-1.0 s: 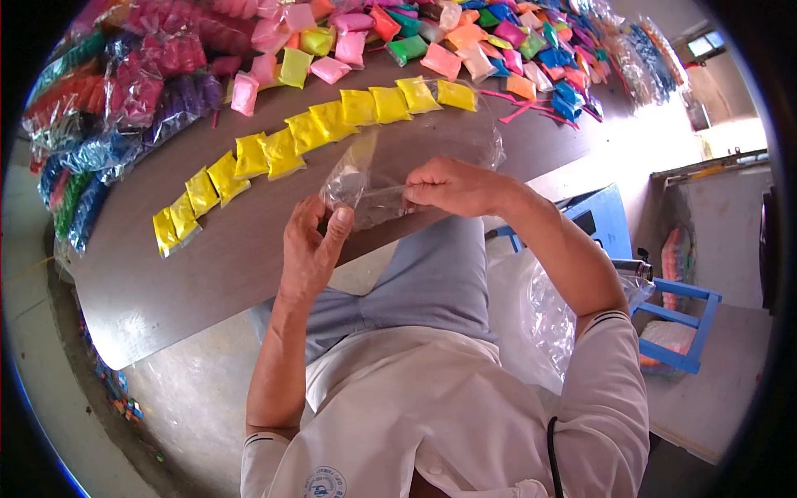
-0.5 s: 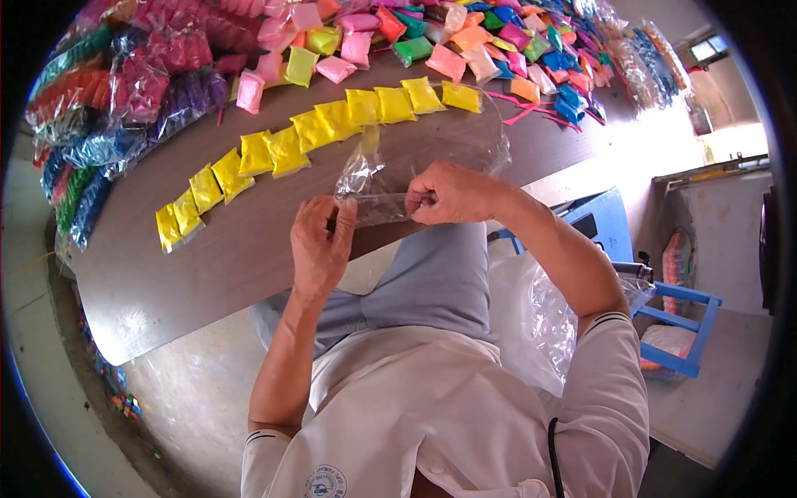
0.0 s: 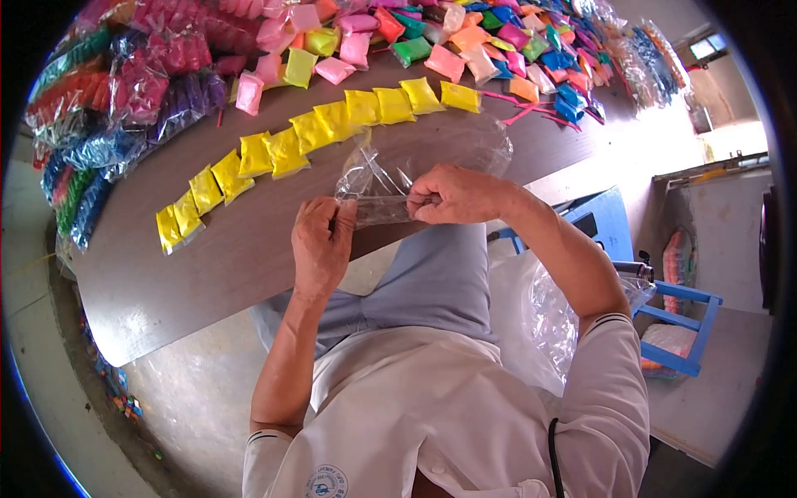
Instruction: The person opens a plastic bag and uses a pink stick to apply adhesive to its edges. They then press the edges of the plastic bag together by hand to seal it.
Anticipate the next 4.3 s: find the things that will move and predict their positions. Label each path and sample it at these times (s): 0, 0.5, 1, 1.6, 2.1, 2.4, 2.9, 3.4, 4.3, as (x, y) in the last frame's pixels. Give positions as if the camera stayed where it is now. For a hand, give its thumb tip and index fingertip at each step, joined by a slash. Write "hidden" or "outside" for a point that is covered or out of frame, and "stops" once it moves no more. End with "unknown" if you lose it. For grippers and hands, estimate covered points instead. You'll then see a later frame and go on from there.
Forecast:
right hand: (427, 217)/(419, 216) (427, 221)/(422, 218) (425, 220)/(421, 215) (429, 218)/(417, 209) (411, 225)/(404, 216) (398, 236)/(389, 220) (345, 213)/(359, 204) (353, 207)/(356, 199) (556, 139)/(556, 129)

